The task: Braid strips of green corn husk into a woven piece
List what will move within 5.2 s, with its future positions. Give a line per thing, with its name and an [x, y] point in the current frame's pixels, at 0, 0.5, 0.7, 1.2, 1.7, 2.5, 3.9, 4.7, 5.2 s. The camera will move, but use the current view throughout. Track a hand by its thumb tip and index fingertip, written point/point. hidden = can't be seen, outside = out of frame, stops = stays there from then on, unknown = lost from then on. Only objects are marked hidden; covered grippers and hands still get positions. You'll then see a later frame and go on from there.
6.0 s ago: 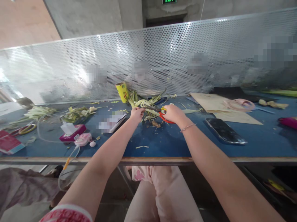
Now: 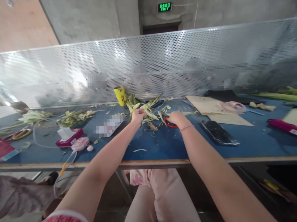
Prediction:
bunch of pale green corn husk strips: [146, 111] [151, 110] [150, 108] [154, 104] [151, 109] [153, 110] [154, 112] [150, 113] [148, 113]
left hand: [147, 113]/[144, 110] [151, 111]/[146, 108] [150, 112]/[147, 110] [152, 110]/[151, 114] [149, 110]/[147, 114] [153, 114]/[151, 113] [155, 113]/[154, 112] [148, 107]/[150, 111] [142, 104]/[148, 107]
right hand: [169, 119]/[171, 119] [157, 116]/[155, 114] [152, 112]/[151, 113] [159, 102]/[155, 101] [160, 103]/[158, 102] [157, 108]/[154, 105] [157, 106]/[151, 101] [152, 112]/[154, 112] [148, 115]/[150, 118]

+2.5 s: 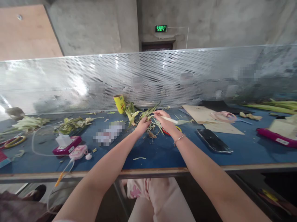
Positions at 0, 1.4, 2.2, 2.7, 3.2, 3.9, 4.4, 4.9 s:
bunch of pale green corn husk strips: [152, 118] [153, 120] [149, 121] [148, 121] [144, 122] [148, 122] [149, 122] [151, 122]
left hand: [152, 123]/[151, 121] [154, 122]/[153, 121] [148, 116]/[149, 119] [142, 113]/[148, 116] unknown
right hand: [156, 117]/[153, 114] [156, 115]/[151, 110] [151, 120]/[153, 120] [147, 123]/[149, 127] [144, 131]/[149, 135] [150, 122]/[150, 120] [152, 118]/[154, 121] [153, 117]/[154, 119]

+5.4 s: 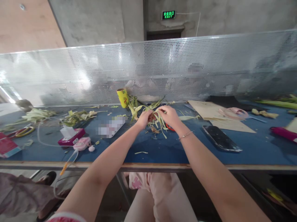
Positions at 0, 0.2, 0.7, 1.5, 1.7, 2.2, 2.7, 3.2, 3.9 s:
left hand: [153, 110]/[154, 114] [152, 108]/[153, 111] [148, 104]/[148, 109] [154, 110]/[153, 110] [156, 112]/[156, 110] [155, 118]/[155, 111] [159, 119]/[159, 111] [159, 115]/[156, 113] [154, 109]/[154, 110]
right hand: [158, 111]/[155, 112] [158, 112]/[156, 113] [161, 110]/[160, 115] [165, 105]/[163, 105] [163, 107]/[161, 105] [155, 114]/[155, 110] [158, 111]/[157, 109] [171, 98]/[167, 105] [173, 97]/[166, 106]

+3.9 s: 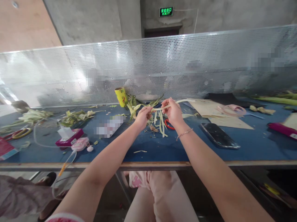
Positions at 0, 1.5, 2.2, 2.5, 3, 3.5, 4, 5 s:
bunch of pale green corn husk strips: [157, 113] [157, 114] [154, 117] [148, 116] [149, 118] [148, 117] [151, 117] [151, 117]
left hand: [152, 108]/[152, 109] [149, 106]/[148, 109] [149, 109]/[146, 112] [144, 107]/[145, 110] [139, 106]/[145, 109] [142, 107]/[145, 107] [145, 107]/[149, 107] [146, 105]/[151, 109]
right hand: [171, 95]/[164, 104] [175, 94]/[166, 103] [161, 106]/[157, 112] [154, 134]/[145, 129] [150, 118]/[151, 116] [151, 121]/[151, 123] [153, 113]/[159, 116] [162, 123]/[159, 123]

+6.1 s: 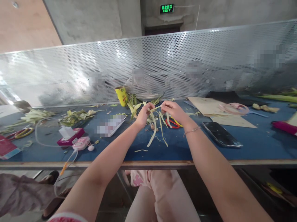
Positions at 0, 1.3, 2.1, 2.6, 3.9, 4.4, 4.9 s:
bunch of pale green corn husk strips: [155, 113] [159, 115] [157, 114] [155, 114] [149, 114] stops
left hand: [150, 105]/[153, 109] [158, 119]/[159, 119] [159, 108]/[158, 120] [156, 107]/[154, 112] [147, 106]/[145, 108] [147, 105]/[147, 108] [150, 107]/[149, 109]
right hand: [161, 106]/[163, 111] [162, 104]/[160, 103] [158, 110]/[153, 107] [156, 109]/[158, 110] [154, 113]/[155, 114] [151, 114]/[158, 120] [145, 122]/[151, 124]

